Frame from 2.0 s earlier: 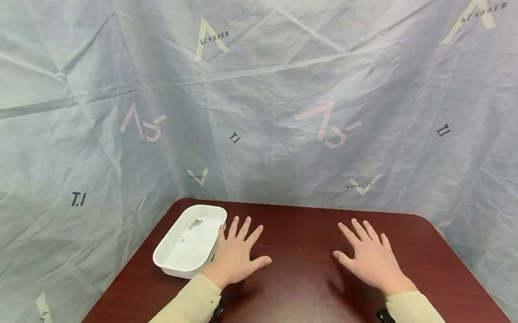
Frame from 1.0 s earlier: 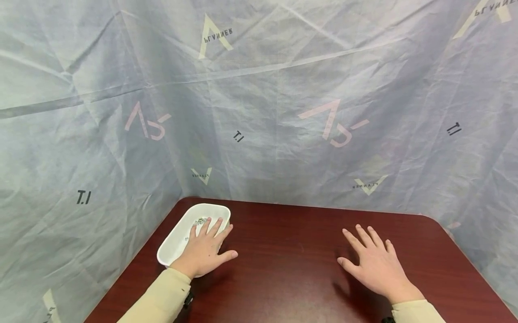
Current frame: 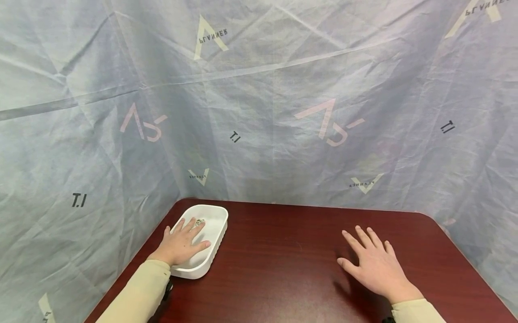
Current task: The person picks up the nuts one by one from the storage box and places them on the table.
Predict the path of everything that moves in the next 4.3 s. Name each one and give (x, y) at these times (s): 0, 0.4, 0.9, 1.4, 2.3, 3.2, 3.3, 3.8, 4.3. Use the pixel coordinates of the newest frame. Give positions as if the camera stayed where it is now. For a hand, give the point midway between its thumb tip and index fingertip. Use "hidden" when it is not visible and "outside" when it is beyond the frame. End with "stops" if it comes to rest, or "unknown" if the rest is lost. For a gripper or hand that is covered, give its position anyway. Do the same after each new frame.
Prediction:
white plastic storage box: (193, 240) (193, 240) (193, 240) (206, 239) (236, 248) (278, 274) (282, 275) (290, 278) (297, 279)
left hand: (206, 233) (205, 233) (201, 232) (206, 236) (227, 259) (250, 299) (251, 305) (257, 308) (265, 310)

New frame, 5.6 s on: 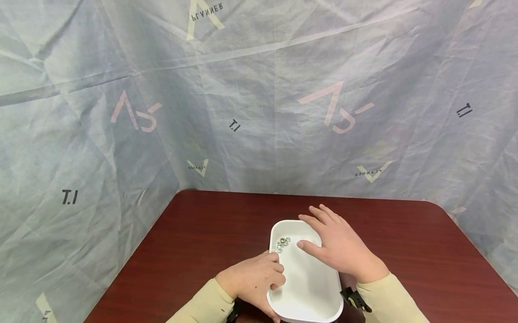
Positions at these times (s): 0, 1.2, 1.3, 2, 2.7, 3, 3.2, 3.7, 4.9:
small metal nut: hidden hidden hidden hidden hidden (296, 247) (305, 239) (330, 231) (338, 242)
right hand: (300, 229) (286, 263) (286, 269) (282, 277) (293, 261) (299, 248) (306, 241) (329, 232) (343, 243)

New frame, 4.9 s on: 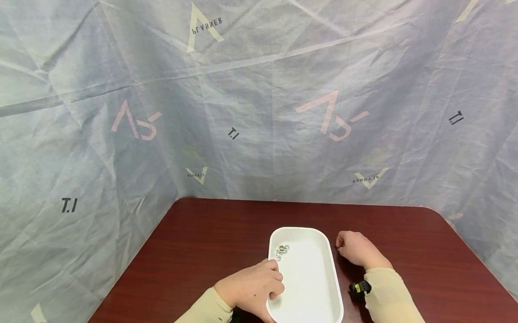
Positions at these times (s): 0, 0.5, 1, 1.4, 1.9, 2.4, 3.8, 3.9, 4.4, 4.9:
right hand: (342, 249) (340, 249) (338, 245) (329, 241) (312, 245) (291, 251) (290, 268) (290, 268) (294, 271) (295, 265)

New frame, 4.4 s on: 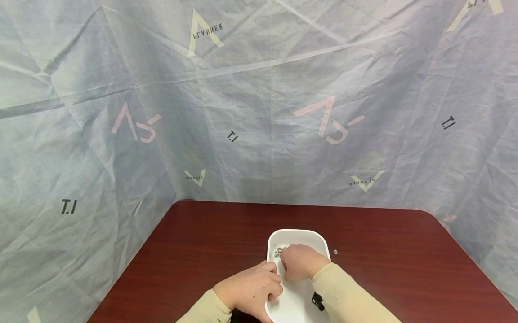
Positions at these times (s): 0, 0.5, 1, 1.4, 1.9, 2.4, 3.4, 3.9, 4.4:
small metal nut: hidden hidden hidden (315, 243) (337, 240) (342, 245) (340, 250) (340, 251) hidden
right hand: (292, 273) (293, 267) (304, 255) (317, 247) (338, 244) (344, 248) (342, 252) (342, 251) (336, 245)

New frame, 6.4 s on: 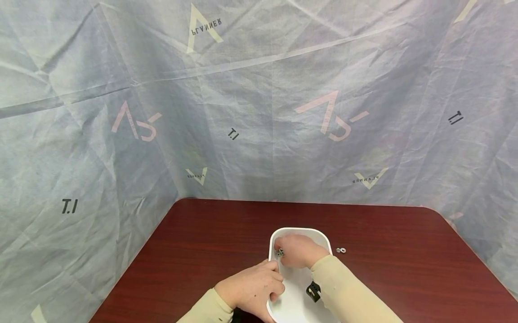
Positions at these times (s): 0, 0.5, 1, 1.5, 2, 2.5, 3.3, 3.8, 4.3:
small metal nut: hidden hidden hidden hidden hidden hidden (332, 232) (346, 239) (350, 246)
right hand: (283, 258) (282, 261) (283, 263) (282, 264) (289, 260) (297, 251) (335, 237) (348, 245) (352, 249)

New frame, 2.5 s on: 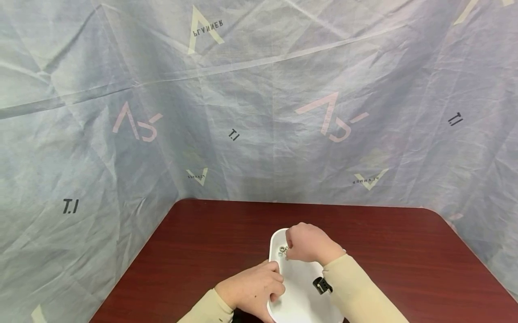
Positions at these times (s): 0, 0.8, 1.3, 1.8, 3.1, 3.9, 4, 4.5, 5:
small metal nut: hidden (333, 233) (346, 239) (350, 247) (347, 250) stops
right hand: (298, 251) (335, 238) (348, 246) (353, 250) (350, 251) (340, 243) (337, 243) (311, 247) (292, 250)

